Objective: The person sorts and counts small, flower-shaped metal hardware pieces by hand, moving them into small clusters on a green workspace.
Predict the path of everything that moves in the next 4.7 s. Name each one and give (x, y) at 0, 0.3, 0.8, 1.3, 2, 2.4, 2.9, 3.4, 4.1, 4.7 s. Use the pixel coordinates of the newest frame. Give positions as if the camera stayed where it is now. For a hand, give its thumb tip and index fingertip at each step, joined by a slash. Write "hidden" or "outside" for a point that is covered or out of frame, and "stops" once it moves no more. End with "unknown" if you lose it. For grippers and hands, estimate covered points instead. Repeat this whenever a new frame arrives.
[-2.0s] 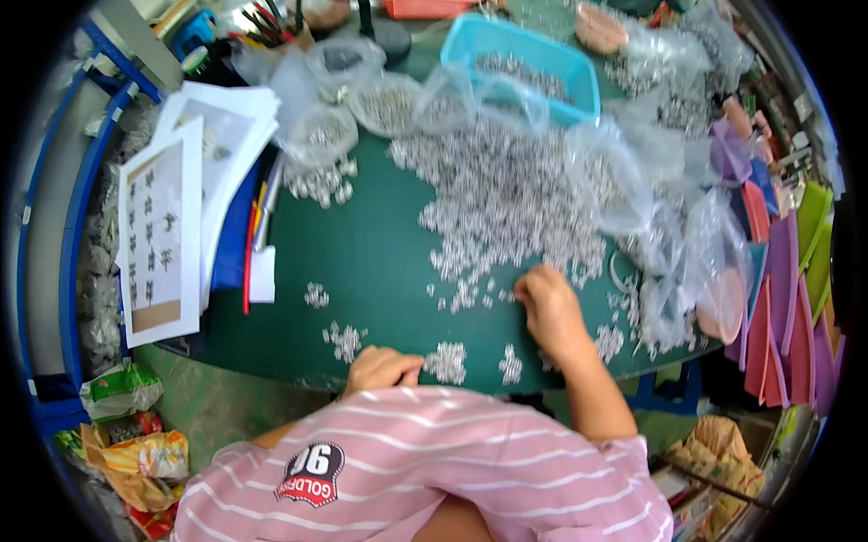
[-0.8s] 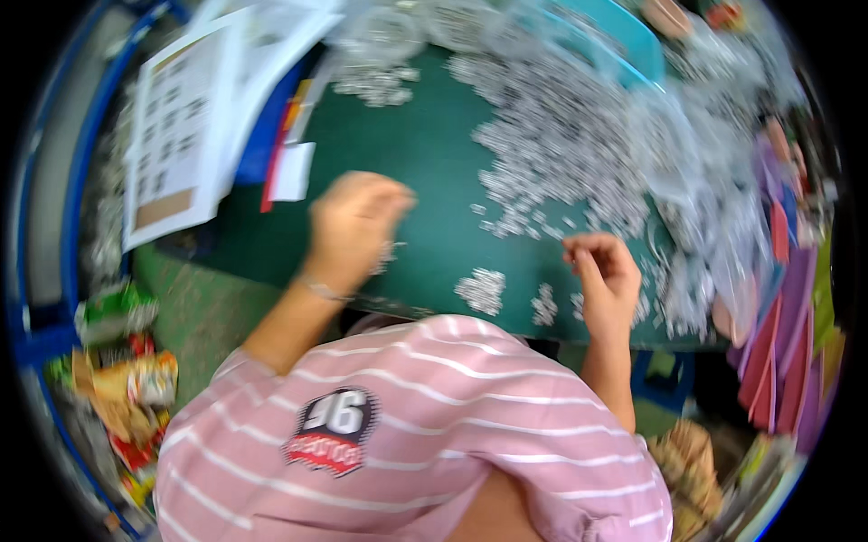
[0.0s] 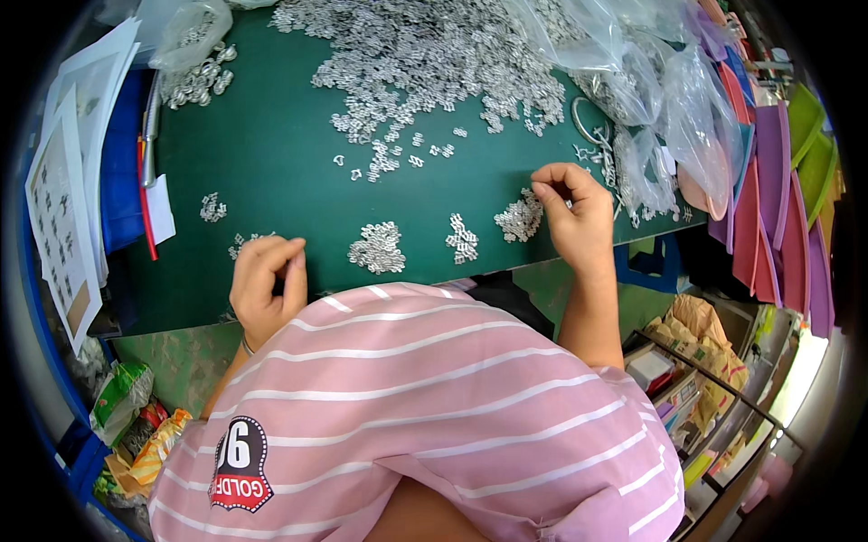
left hand: (298, 252)/(300, 244) (375, 274)/(366, 267) (415, 291)/(405, 284) (408, 290)/(401, 290) (389, 280)/(393, 276) (383, 282)/(389, 277) (386, 280)/(390, 274) (385, 281)/(388, 275) (386, 277)/(385, 270) (380, 272)/(384, 264)
right hand: (538, 188)/(536, 180) (530, 196)/(526, 191) (519, 190)/(520, 185) (476, 137)/(478, 136) (429, 139)/(422, 131) (523, 195)/(519, 187) (509, 140)/(504, 132) (520, 177)/(520, 169) (489, 180)/(488, 172) (470, 153)/(467, 147)

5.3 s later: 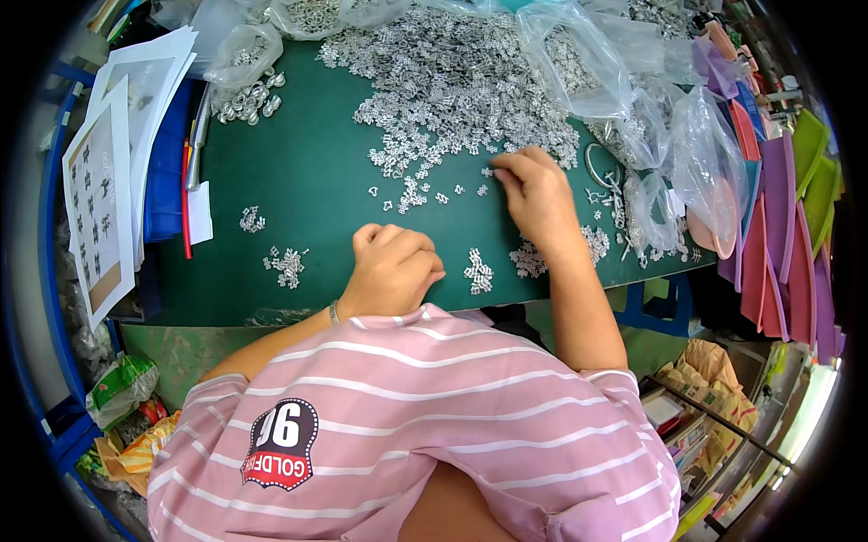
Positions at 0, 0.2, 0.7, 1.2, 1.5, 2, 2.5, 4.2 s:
flower-shaped metal piece: (458, 188) (458, 188) (458, 188) (460, 191) (417, 235) hidden hidden hidden
left hand: (433, 271)/(434, 271) (352, 232)/(350, 229) (271, 253)/(268, 249) (331, 265)/(330, 260) (375, 277)/(356, 255) (270, 247)/(266, 245) (314, 267)/(315, 263) (354, 279)/(353, 274)
right hand: (501, 172)/(497, 163) (502, 179)/(505, 176) (486, 184)/(484, 176) (475, 198)/(470, 190) (423, 231)/(426, 225) (452, 203)/(451, 191) (600, 233)/(599, 228) (461, 208)/(452, 199)

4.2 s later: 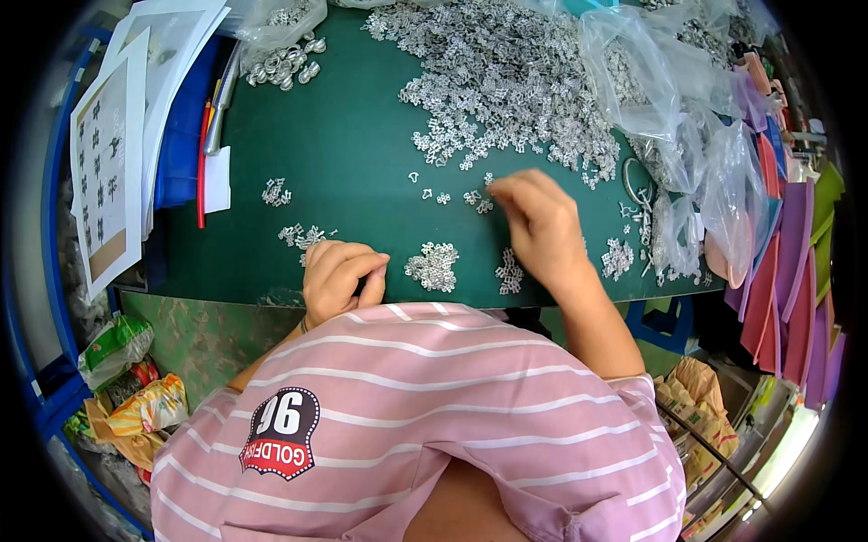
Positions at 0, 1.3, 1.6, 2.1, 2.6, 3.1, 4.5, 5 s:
left hand: (380, 264)/(382, 260) (379, 264)/(381, 259) (377, 263)/(380, 257) (378, 264)/(382, 257) outside outside (389, 244)/(387, 236) (307, 233)/(312, 224)
right hand: (500, 204)/(493, 195) (459, 243)/(446, 236) (476, 197)/(466, 192) (541, 219)/(537, 209) (539, 207)/(539, 199) (629, 257)/(628, 249) (436, 241)/(431, 230) (543, 210)/(547, 199)

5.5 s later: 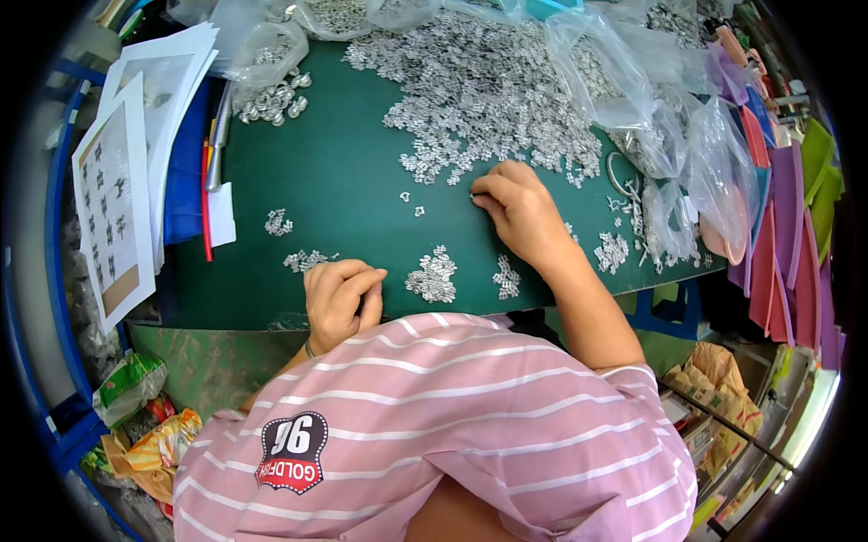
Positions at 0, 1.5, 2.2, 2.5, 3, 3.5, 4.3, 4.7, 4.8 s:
small metal loop piece: (419, 211) hidden hidden hidden (423, 202) (394, 224) hidden hidden hidden
tangled small metal pieces: hidden (427, 201) (421, 221) (408, 220) (386, 221) (391, 227) (383, 227) (379, 226) (377, 212)
left hand: (375, 281)/(381, 273) (411, 208)/(417, 193) (414, 209)/(421, 205) (404, 213)/(415, 207) (376, 211)/(392, 203) (387, 221)/(401, 206) (406, 226)/(404, 225) (403, 223)/(403, 209) (391, 216)/(396, 197)
right hand: (484, 199)/(481, 191) (440, 204)/(435, 198) (438, 227)/(431, 217) (451, 211)/(443, 199) (434, 204)/(431, 198) (419, 199)/(415, 196) (456, 190)/(440, 176) (428, 210)/(429, 207) (436, 184)/(433, 181)

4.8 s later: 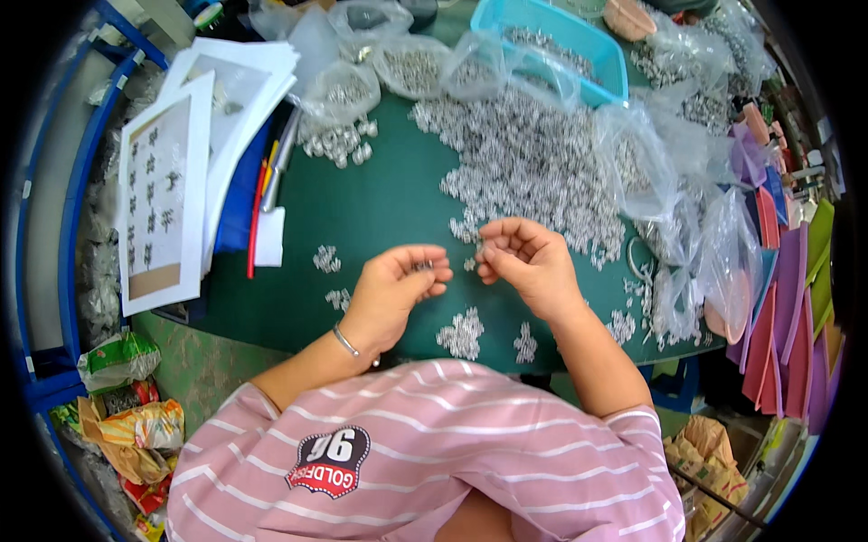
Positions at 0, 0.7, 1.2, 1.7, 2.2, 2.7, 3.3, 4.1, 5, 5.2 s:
tangled small metal pieces: (423, 266) (417, 183) hidden hidden hidden hidden hidden hidden hidden hidden
left hand: (435, 272)/(442, 255) (406, 170)/(416, 159) (365, 23)/(377, 19) (391, 265)/(393, 246) (435, 336)/(432, 321) (350, 299)/(352, 295) (416, 329)/(423, 322) (462, 254)/(477, 243) (487, 274)/(491, 267) (464, 265)/(471, 256)
right hand: (483, 252)/(480, 249) (569, 137)/(556, 126) (530, 272)/(514, 253) (500, 253)/(497, 244) (494, 267)/(495, 263) (482, 262)/(476, 256) (628, 317)/(629, 315) (535, 260)/(530, 252) (525, 279)/(523, 271) (515, 269)/(514, 263)

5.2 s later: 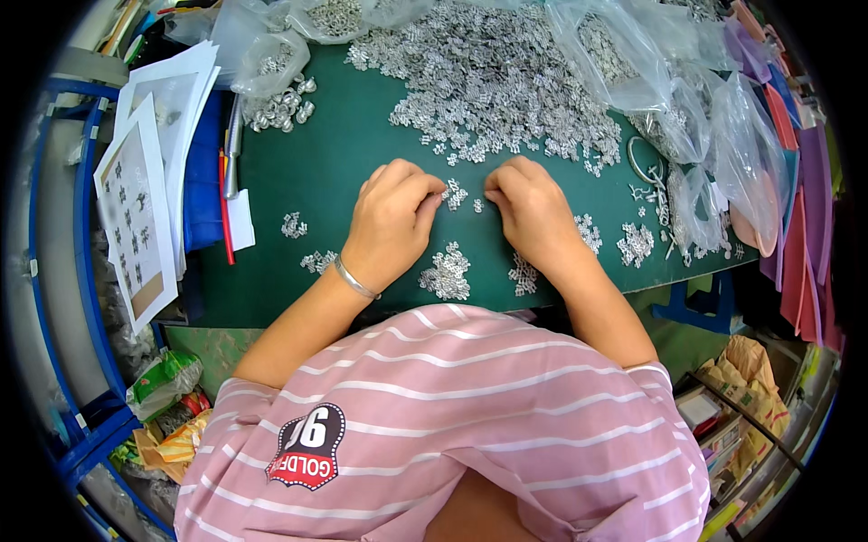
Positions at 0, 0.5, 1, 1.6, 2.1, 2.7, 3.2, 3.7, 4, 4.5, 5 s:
left hand: (434, 200)/(437, 189) (440, 206)/(442, 193) (419, 190)/(421, 181) (428, 162)/(428, 156) (442, 182)/(441, 165) (332, 30)/(335, 27) (382, 196)/(375, 168) (405, 275)/(397, 251) (408, 277)/(404, 257) stops
right hand: (494, 193)/(492, 187) (490, 192)/(472, 177) (485, 170)/(471, 158) (489, 149)/(483, 144) (523, 187)/(521, 180) (511, 198)/(504, 188) (505, 191)/(494, 180) (460, 169)/(460, 163) (464, 162)/(460, 156) (475, 156)/(468, 147) (507, 52)/(497, 43)

